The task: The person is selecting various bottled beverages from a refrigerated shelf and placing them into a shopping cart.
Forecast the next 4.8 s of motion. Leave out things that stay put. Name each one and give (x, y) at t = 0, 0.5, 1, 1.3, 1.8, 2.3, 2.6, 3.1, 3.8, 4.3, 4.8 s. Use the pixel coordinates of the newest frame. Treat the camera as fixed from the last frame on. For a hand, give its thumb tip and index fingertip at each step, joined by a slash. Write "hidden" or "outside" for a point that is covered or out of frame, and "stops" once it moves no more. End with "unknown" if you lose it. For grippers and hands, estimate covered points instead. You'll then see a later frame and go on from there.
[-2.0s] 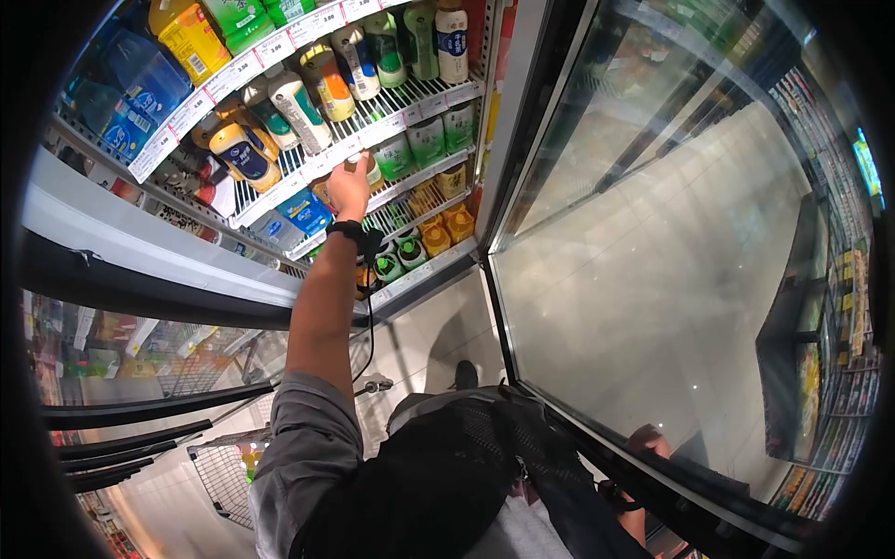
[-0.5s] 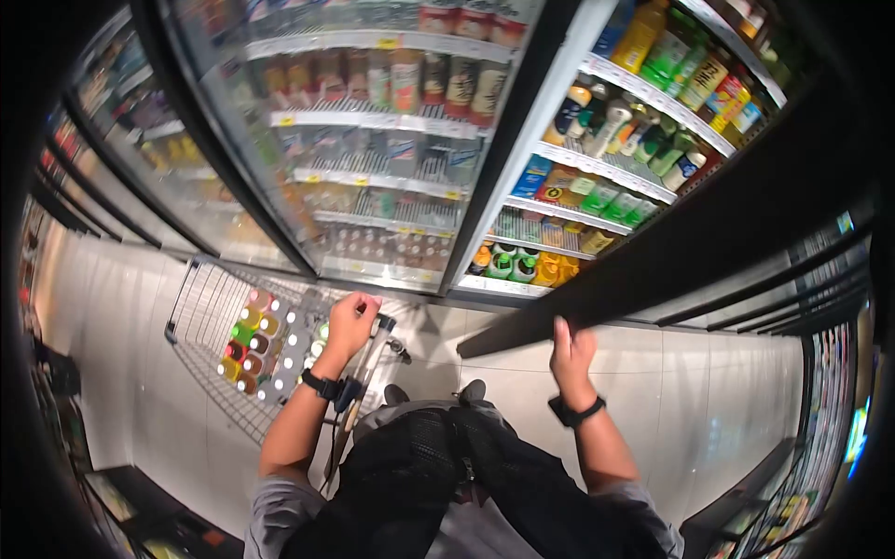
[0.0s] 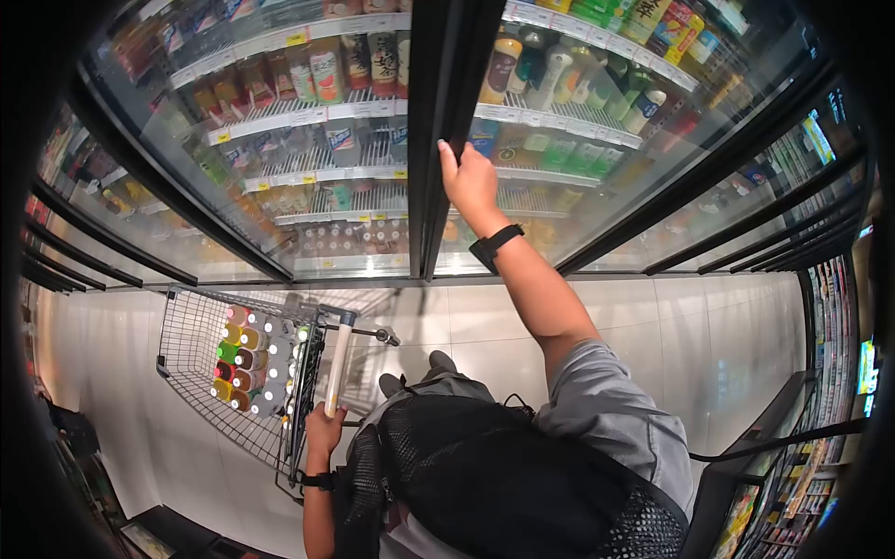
black-framed glass fridge door: (587, 147) (572, 143) (560, 168) (549, 184) stops
wire shopping cart: (252, 366) (259, 366) (249, 378) (245, 380) (230, 371) (223, 363) (220, 357) (228, 361) (226, 355) (229, 359) (246, 366)
yellow-label pear drink bottle: (221, 390) (221, 390) (221, 390) (221, 390) (221, 390) (218, 385) (221, 385) (218, 387) (229, 391) (216, 391) (199, 389)
left hand: (344, 404)/(334, 408) (338, 402)/(328, 409) (337, 404)/(330, 408) (340, 400)/(331, 408) (257, 392)/(252, 390) (218, 382)/(211, 387) (217, 381)/(216, 388) (200, 379)/(201, 386) (222, 384)/(225, 394) (210, 387)/(216, 397) (183, 389)/(180, 404)
right hand: (443, 143)/(459, 156) (440, 149)/(460, 165) (429, 223)/(449, 225) (361, 298)/(370, 288) (317, 315)/(319, 293) (321, 309)/(324, 292) (318, 311)/(321, 292) (319, 311)/(324, 296) (319, 310)/(325, 297) (319, 308)/(326, 294) (313, 315)/(324, 292)

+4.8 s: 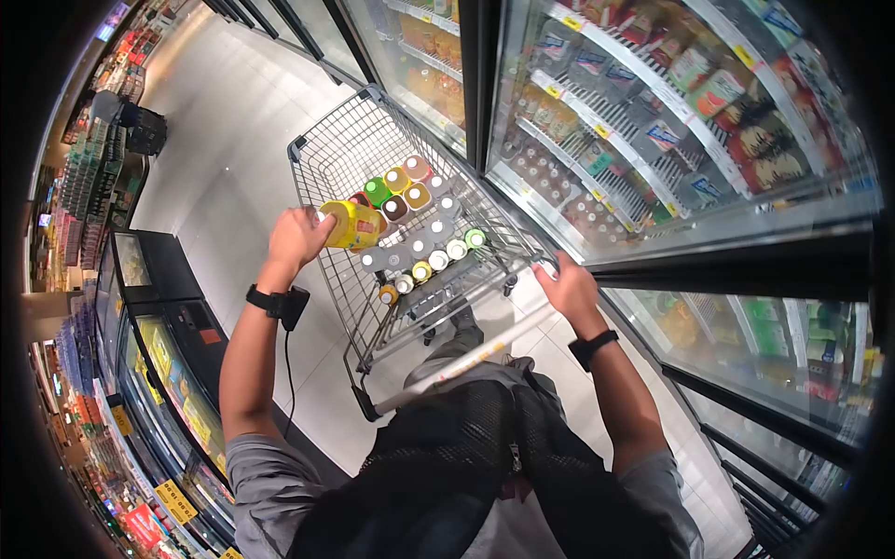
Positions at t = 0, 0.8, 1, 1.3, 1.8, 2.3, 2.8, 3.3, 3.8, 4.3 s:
black-framed glass fridge door: (734, 342) (734, 342) (734, 342) (734, 342) (780, 334) (775, 327) (753, 397) (698, 509) (685, 498) (695, 488)
yellow-label pear drink bottle: (350, 225) (686, 411) (693, 426) (691, 436) (628, 483) (463, 487) (478, 475) (598, 426) (700, 363) (731, 328)
left hand: (333, 214)/(312, 222) (732, 327)/(716, 330) (737, 362)/(723, 363) (732, 380)/(721, 377) (619, 454)/(607, 457) (445, 460)/(414, 465) (475, 451)/(450, 439) (606, 420)/(601, 395) (703, 356)/(696, 340) (727, 326)/(723, 316)
right hand: (537, 266)/(558, 254) (654, 445)/(662, 416) (666, 458)/(672, 437) (661, 463)/(668, 440) (726, 355)/(751, 338) (779, 283)/(781, 287) (723, 429)/(733, 427) outside outside outside

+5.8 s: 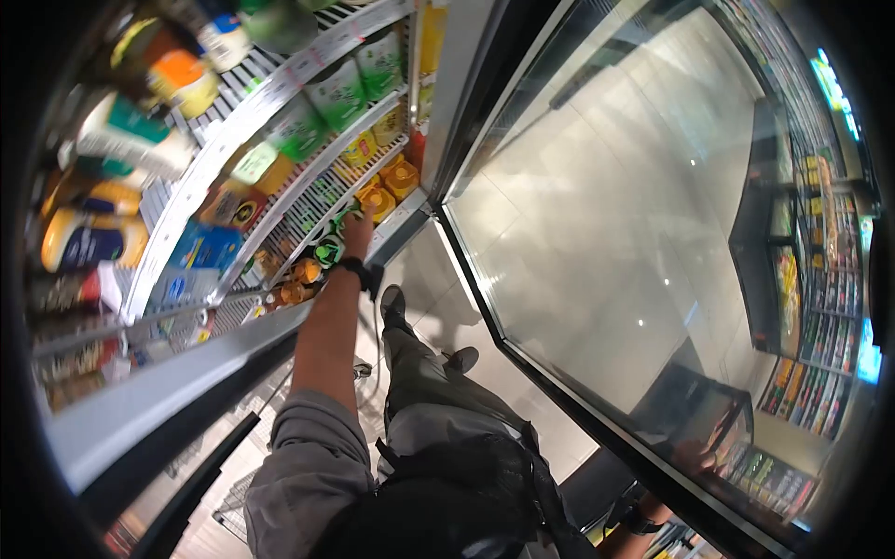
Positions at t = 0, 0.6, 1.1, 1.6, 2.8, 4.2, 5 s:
black-framed glass fridge door: (615, 252) (592, 508) outside (238, 470) (237, 477) (714, 395) (620, 240)
red-label iced tea bottle: (293, 517) (293, 517) (293, 517) (302, 524) outside (332, 406) (310, 199)
left hand: (368, 191)/(341, 199) (393, 439)/(387, 431) outside (295, 541)/(298, 546) outside (322, 425)/(298, 421) (300, 196)/(285, 195)
right hand: (702, 451)/(702, 456) (607, 547)/(596, 520) (227, 552)/(225, 512) (147, 453)/(166, 410) (160, 497)/(161, 450) (682, 476)/(711, 437) (710, 461)/(714, 415)

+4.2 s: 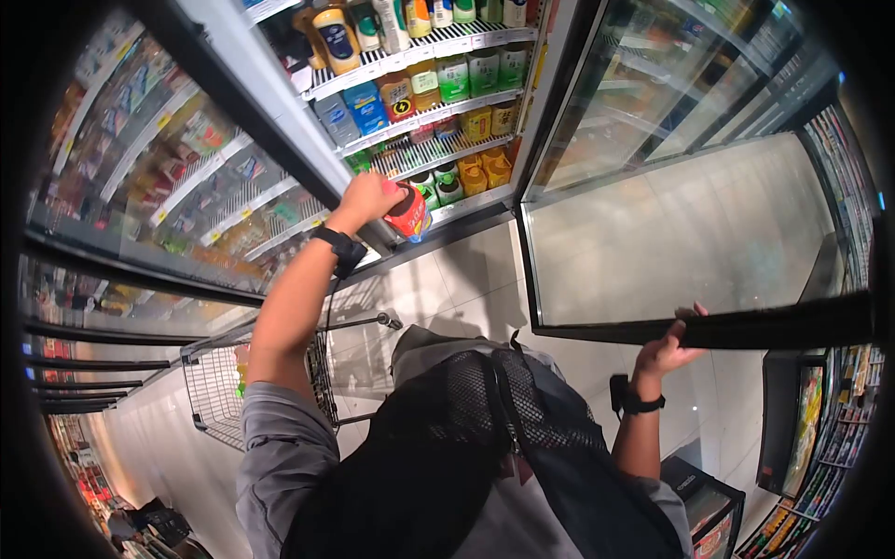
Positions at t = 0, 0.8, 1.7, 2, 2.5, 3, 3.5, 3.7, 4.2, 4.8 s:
black-framed glass fridge door: (678, 196) (640, 202) (627, 201) (627, 195) (601, 204) (412, 203) (371, 118) (378, 126) (345, 154) (344, 148)
wire shopping cart: (245, 391) (245, 391) (245, 391) (245, 391) (245, 391) (277, 389) (275, 385) (294, 391) stops
red-label iced tea bottle: (406, 211) (444, 137) (467, 133) (459, 131) stops
left hand: (408, 185)/(388, 186) (444, 122)/(433, 120) (469, 115)/(464, 121) (465, 152)/(442, 152) (408, 269)/(392, 255) (325, 407)/(315, 414) (301, 408)/(302, 405) (254, 389)/(257, 384) (240, 384)/(239, 398) (233, 387)/(238, 399)
right hand: (678, 315)/(704, 298) (711, 348)/(712, 330) (662, 333)/(672, 328) (659, 337)/(672, 329) (600, 354)/(620, 312) (374, 229)/(379, 209) (296, 133)/(314, 125) (308, 121)/(327, 114) (301, 121)/(322, 116) (307, 120)/(329, 118)

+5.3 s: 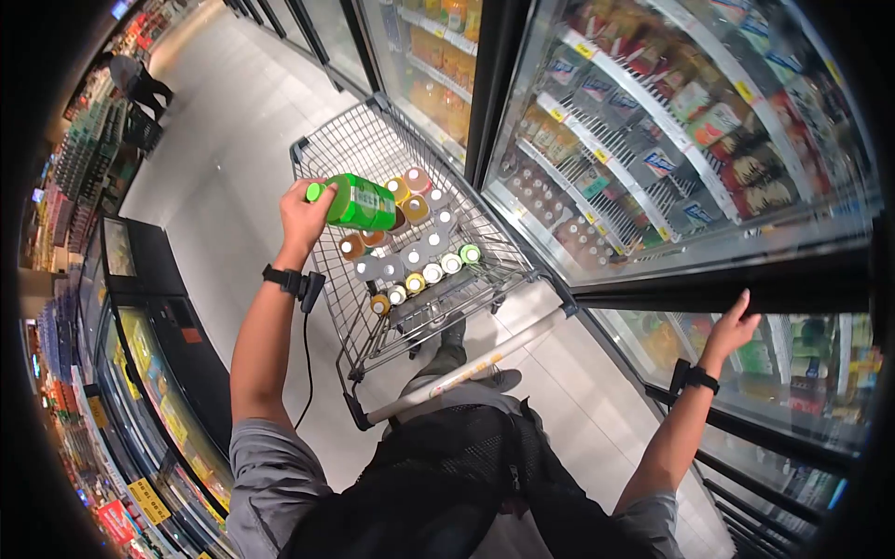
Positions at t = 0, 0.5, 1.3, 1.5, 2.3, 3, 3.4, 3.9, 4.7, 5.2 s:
black-framed glass fridge door: (748, 356) (783, 357) (780, 376) (785, 372) (730, 501) (682, 501) (668, 492) (667, 484) (670, 485) (716, 491)
green-label lime drink bottle: (358, 203) (421, 297) (522, 465) (537, 445) (685, 427) (684, 342) (693, 305) (686, 290) (672, 274) (682, 281)
left hand: (332, 182)/(323, 179) (307, 214)/(341, 213) (535, 412)/(533, 407) (561, 367)/(564, 352) (692, 410)/(689, 394) (681, 337)/(678, 319) (691, 291)/(681, 279) (685, 272)/(682, 263) (659, 268)/(658, 262) (633, 365)/(634, 358)
right hand: (750, 287)/(745, 301) (747, 291)/(748, 293) (748, 293)/(749, 298) (745, 293)/(746, 300) (648, 531)/(652, 515) outside outside outside outside (642, 540)/(633, 529)

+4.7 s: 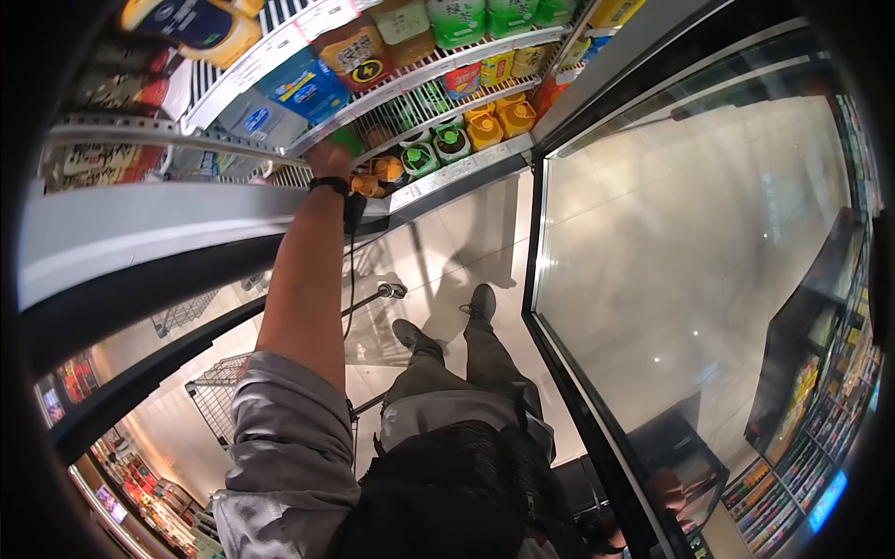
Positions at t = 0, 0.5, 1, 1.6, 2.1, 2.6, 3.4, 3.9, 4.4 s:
black-framed glass fridge door: (678, 273) (683, 401) (267, 477) (238, 353) (217, 352) (234, 297) (232, 320) (188, 345) (146, 297)
wire shopping cart: (231, 398) (231, 398) (278, 422) (285, 416) (311, 383) stops
green-label lime drink bottle: (343, 141) (307, 187) stops
yellow-label pear drink bottle: hidden (251, 393) (251, 393) (251, 393) (251, 393) (245, 390) (222, 421) (200, 495) outside
left hand: (344, 146)/(341, 143) (422, 280)/(416, 269) (310, 476)/(290, 472) (328, 479)/(325, 475) (262, 437)/(262, 437) (241, 388)/(240, 393) (213, 434)/(221, 435) (171, 501)/(175, 496) outside/(194, 554)
right hand: (692, 491)/(688, 503) (577, 541)/(577, 510) (268, 440)/(273, 411) (155, 319)/(180, 285) (161, 291)/(203, 269) (173, 253)/(228, 237) (169, 259)/(214, 238) (150, 316)/(169, 268) (185, 345)/(212, 314)

